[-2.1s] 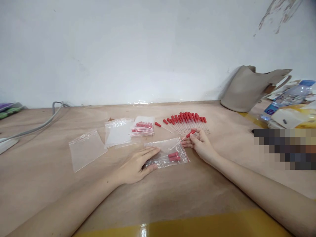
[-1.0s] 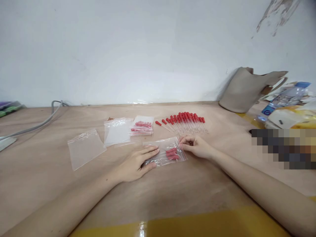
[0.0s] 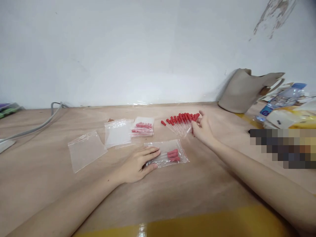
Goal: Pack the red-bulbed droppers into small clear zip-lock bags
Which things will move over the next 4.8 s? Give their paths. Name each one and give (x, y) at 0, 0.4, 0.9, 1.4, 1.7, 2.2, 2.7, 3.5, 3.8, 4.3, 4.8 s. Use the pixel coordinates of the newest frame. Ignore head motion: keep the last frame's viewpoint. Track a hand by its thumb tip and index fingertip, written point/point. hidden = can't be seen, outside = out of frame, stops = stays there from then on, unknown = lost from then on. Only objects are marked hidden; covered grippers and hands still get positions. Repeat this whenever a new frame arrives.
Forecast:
red-bulbed dropper: (192, 124) (186, 139) (176, 143) (168, 149) (164, 151) stops
red-bulbed dropper: (168, 127) (168, 127) (168, 127) (168, 127) (168, 127) (168, 127) (168, 125) (189, 122) (189, 135) (181, 138) (174, 144)
right hand: (189, 123)/(195, 111) (186, 136)/(192, 128) (185, 140)/(185, 137) (176, 146)/(178, 148) (178, 152)/(176, 150) (178, 149)/(177, 151) (164, 124)/(164, 121) (194, 109)/(191, 110) (197, 123)/(197, 125) (189, 130)/(191, 132) (182, 144)/(182, 141)

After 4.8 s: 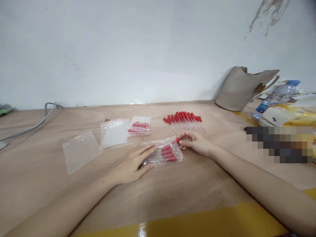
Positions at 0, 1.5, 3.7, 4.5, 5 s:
clear zip-lock bag: (162, 151) (165, 151) (155, 123) stops
clear zip-lock bag: (81, 151) (81, 151) (102, 137) (161, 158) (163, 158)
red-bulbed dropper: (171, 143) (162, 145) hidden hidden hidden
red-bulbed dropper: (169, 125) (169, 125) (169, 119) (191, 133) (181, 136)
left hand: (153, 164)/(159, 147) (152, 163)/(158, 148) (111, 127)/(107, 138) (156, 182)/(165, 170) (155, 173)/(163, 156)
right hand: (179, 143)/(179, 139) (172, 143)/(171, 144) (169, 119)/(171, 120) (188, 131)/(195, 121) (185, 130)/(188, 128)

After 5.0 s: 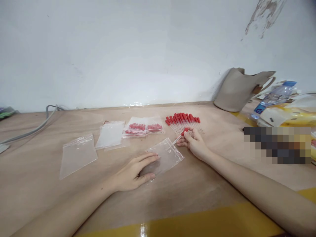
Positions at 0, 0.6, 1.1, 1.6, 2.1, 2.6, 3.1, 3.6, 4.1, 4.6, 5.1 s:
red-bulbed dropper: (179, 138) (173, 156) (167, 160) (163, 162) stops
red-bulbed dropper: hidden hidden hidden hidden hidden hidden (172, 125) (186, 134) (189, 136) (175, 147) (168, 152)
left hand: (153, 174)/(161, 157) (147, 172)/(160, 153) (149, 171)/(158, 154) (151, 171)/(159, 157) (151, 168)/(152, 162) (150, 166)/(152, 162) (151, 166)/(156, 158) (150, 165)/(158, 157) (150, 166)/(158, 156) (151, 168)/(158, 154) (152, 168)/(158, 153)
right hand: (183, 131)/(186, 130) (184, 158)/(184, 151) (178, 160)/(175, 155) (174, 158)/(172, 160) (173, 150)/(177, 152) (173, 128)/(172, 129) (169, 125)/(168, 126) (183, 130)/(187, 119) (186, 133)/(194, 122) (183, 140)/(185, 138) (179, 150)/(177, 148)

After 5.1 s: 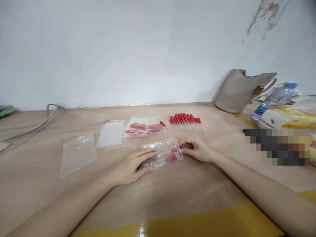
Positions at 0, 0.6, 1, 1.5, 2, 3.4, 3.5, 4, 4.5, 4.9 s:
red-bulbed dropper: (168, 152) (167, 152) (164, 155) (165, 158) stops
red-bulbed dropper: (168, 128) (168, 128) (168, 128) (168, 128) (170, 122) (167, 154) (167, 153) (164, 155) stops
red-bulbed dropper: hidden hidden hidden hidden hidden hidden hidden (175, 124) (175, 123) (173, 118)
left hand: (152, 168)/(159, 153) (152, 167)/(159, 152) (152, 167)/(160, 153) (152, 167)/(159, 153) (150, 165)/(151, 164) (153, 165)/(160, 152) (153, 165)/(160, 152) (153, 165)/(161, 155) stops
right hand: (180, 151)/(178, 148) (178, 152)/(177, 148) (175, 152)/(176, 154) (176, 135)/(175, 135) (168, 127)/(167, 119) (178, 151)/(178, 150) (177, 150)/(178, 151) (182, 133)/(181, 134) (172, 122)/(175, 120) (173, 119)/(173, 120)

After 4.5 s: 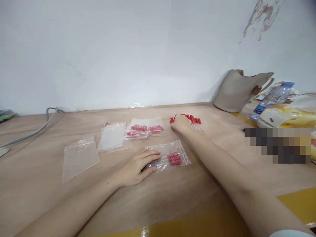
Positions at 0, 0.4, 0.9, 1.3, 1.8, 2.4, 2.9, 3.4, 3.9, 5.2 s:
clear zip-lock bag: (167, 156) (167, 157) (168, 156) (168, 157) (169, 156) (170, 157) (169, 157) (170, 157) (170, 157) (174, 156)
red-bulbed dropper: (176, 124) (174, 119) (187, 138) (180, 149) (168, 154) (167, 154) (167, 154) (167, 154) (167, 154) hidden
red-bulbed dropper: (174, 126) (174, 126) (174, 126) (174, 126) (174, 126) (171, 127) (196, 132) (192, 137) (179, 148) (170, 150)
left hand: (156, 168)/(163, 157) (156, 168)/(164, 157) (156, 167)/(164, 155) (154, 168)/(162, 154) (155, 168)/(163, 155) (154, 168)/(161, 153) (154, 168)/(161, 156) (154, 168)/(162, 157) (154, 167)/(162, 151) (155, 169)/(162, 153)
right hand: (173, 123)/(176, 121) (173, 120)/(173, 121) (188, 134)/(191, 129) (187, 149)/(185, 148) (177, 149)/(179, 152) (168, 126)/(168, 123) (195, 128)/(200, 117) (192, 135)/(197, 132) (186, 150)/(185, 146) (183, 150)/(180, 149)

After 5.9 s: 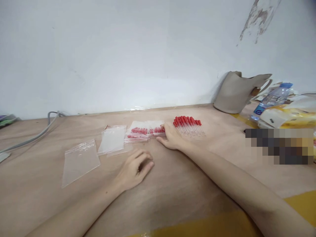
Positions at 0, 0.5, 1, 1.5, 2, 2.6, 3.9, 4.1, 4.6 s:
clear zip-lock bag: (80, 161) (84, 145) (87, 130) (159, 160) (158, 156) (161, 153) (160, 154) (163, 151) (166, 152)
red-bulbed dropper: hidden hidden hidden (178, 123) (187, 137) (174, 146) (164, 157) (165, 158) (167, 159)
right hand: (158, 137)/(159, 128) (149, 139)/(146, 129) (176, 121)/(177, 121) (178, 122)/(180, 124) (183, 137)/(191, 124) (182, 141)/(184, 139) (172, 156)/(176, 155) (174, 152)/(180, 152) (180, 148)/(181, 143)

